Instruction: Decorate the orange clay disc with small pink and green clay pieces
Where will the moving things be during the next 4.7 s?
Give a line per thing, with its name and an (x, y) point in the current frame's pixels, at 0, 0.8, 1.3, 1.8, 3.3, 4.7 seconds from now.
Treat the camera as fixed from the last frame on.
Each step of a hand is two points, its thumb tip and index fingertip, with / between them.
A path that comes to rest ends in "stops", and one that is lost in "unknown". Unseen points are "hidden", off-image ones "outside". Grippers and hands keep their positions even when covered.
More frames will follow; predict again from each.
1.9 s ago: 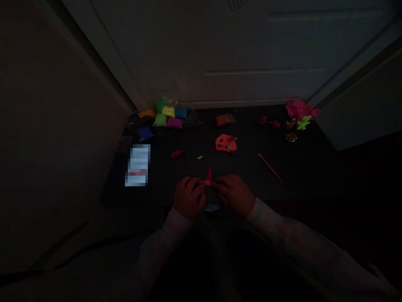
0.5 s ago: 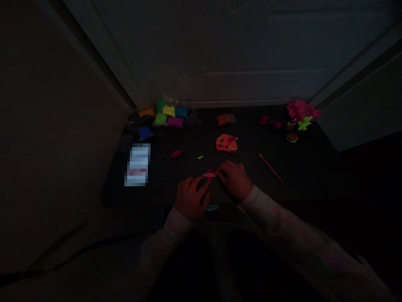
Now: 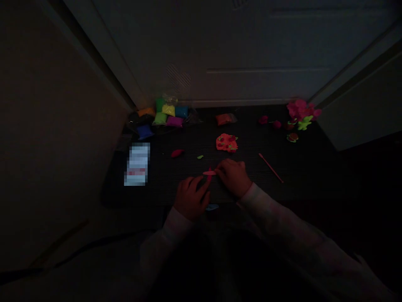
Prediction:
pink plastic clay knife: (214, 173) (214, 169) (214, 167) (217, 163) (250, 171) (250, 171)
left hand: (207, 193)/(210, 180) (208, 193)/(210, 180) (208, 193)/(210, 180) (208, 193)/(210, 180) (204, 190)/(207, 178) (199, 188)/(202, 181)
right hand: (216, 170)/(217, 172) (217, 166)/(219, 168) (217, 164)/(219, 167) (221, 160)/(220, 162) (226, 184)/(221, 180) (213, 191)/(207, 179)

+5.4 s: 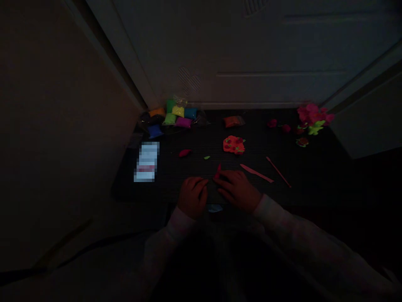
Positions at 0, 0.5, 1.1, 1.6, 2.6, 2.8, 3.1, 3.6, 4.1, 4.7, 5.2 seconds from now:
left hand: (205, 187)/(209, 180) (211, 182)/(219, 174) (210, 182)/(218, 175) (210, 175)/(220, 171) (210, 175)/(219, 171) (209, 174)/(219, 170) (208, 173)/(216, 168) (210, 178)/(220, 170) (219, 173)/(221, 165) (224, 169)/(222, 158) (219, 184)/(220, 172)
right hand: (220, 191)/(213, 181) (222, 191)/(215, 181) (221, 193)/(215, 180) (223, 188)/(217, 176) (224, 188)/(217, 177) (224, 185)/(217, 174) (224, 182)/(218, 172) (224, 179)/(219, 168) (236, 177)/(231, 166) (256, 193)/(250, 180) (252, 196)/(247, 184)

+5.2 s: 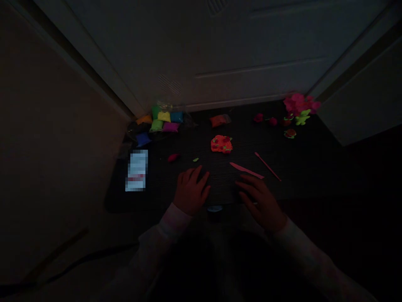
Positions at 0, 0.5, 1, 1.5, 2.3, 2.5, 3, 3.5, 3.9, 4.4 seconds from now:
small pink clay strip: hidden hidden hidden (207, 178) (233, 157) (233, 154) (237, 143) (232, 144) stops
left hand: (209, 186)/(209, 173) (212, 176)/(211, 165) (207, 189)/(209, 176) (206, 191)/(209, 182) (229, 162)/(233, 155) (228, 157)/(233, 154) (215, 148)/(216, 141) (215, 152)/(212, 140) (215, 151)/(214, 141) (214, 151)/(214, 147)
right hand: (241, 195)/(235, 184) (240, 195)/(235, 185) (225, 187)/(220, 180) (207, 177)/(204, 178) (236, 162)/(232, 155) (239, 159)/(233, 150) (238, 147)/(236, 145) (234, 144)/(233, 144) stops

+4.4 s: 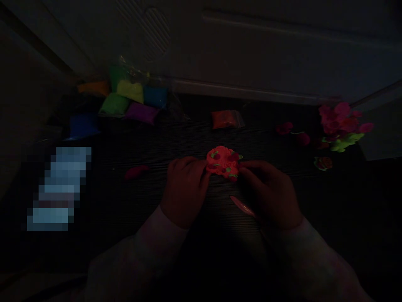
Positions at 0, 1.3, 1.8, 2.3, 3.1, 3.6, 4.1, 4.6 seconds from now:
small green clay piece: (175, 182) (175, 182) (176, 182) (195, 224) (192, 234) (195, 227) stops
left hand: (209, 173)/(209, 164) (175, 187)/(174, 172) (175, 189)/(175, 173) (195, 229)/(201, 219) (193, 247)/(197, 236) (195, 240)/(198, 227) (196, 241)/(197, 227) (191, 234)/(197, 218)
right hand: (241, 170)/(238, 167) (331, 173)/(324, 163) (270, 203)/(261, 189) (208, 246)/(200, 224) (193, 247)/(190, 233) (199, 237)/(194, 225) (195, 239)/(194, 231) (200, 236)/(199, 222)

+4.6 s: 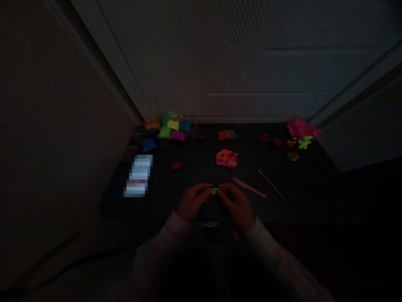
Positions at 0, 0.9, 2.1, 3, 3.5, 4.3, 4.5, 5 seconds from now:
small green clay piece: (214, 190) (210, 190) (197, 176) stops
tiny green clay bit: hidden (246, 182) (222, 184) hidden hidden hidden hidden hidden
left hand: (213, 190)/(214, 188) (213, 189)/(213, 194) (198, 181)/(200, 177) stops
right hand: (217, 192)/(216, 188) (241, 183)/(237, 184) (225, 192)/(219, 186) (217, 197)/(218, 197) (222, 196)/(217, 189) (210, 219)/(210, 194) (223, 216)/(226, 193) (222, 213)/(223, 191)

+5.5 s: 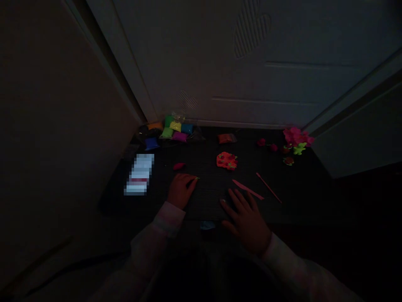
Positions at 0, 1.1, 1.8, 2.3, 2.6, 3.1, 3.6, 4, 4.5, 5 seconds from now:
tiny green clay bit: hidden hidden hidden hidden (227, 201) (228, 201) (237, 179) (237, 156) (240, 158) (241, 158)
left hand: (196, 180)/(198, 179) (197, 180)/(198, 178) (197, 180)/(198, 179) (197, 180)/(197, 179) (197, 180)/(198, 179) (197, 180)/(198, 173) (204, 175)/(205, 169) (236, 158)/(238, 153) (235, 160)/(236, 159) (238, 162)/(237, 162)
right hand: (225, 217)/(222, 198) (226, 218)/(222, 199) (226, 217)/(223, 197) (230, 222)/(225, 200) (232, 224)/(227, 201) (234, 200)/(228, 197) (240, 179)/(238, 180) (238, 158)/(237, 157) (242, 158)/(242, 158) (243, 158)/(243, 158)

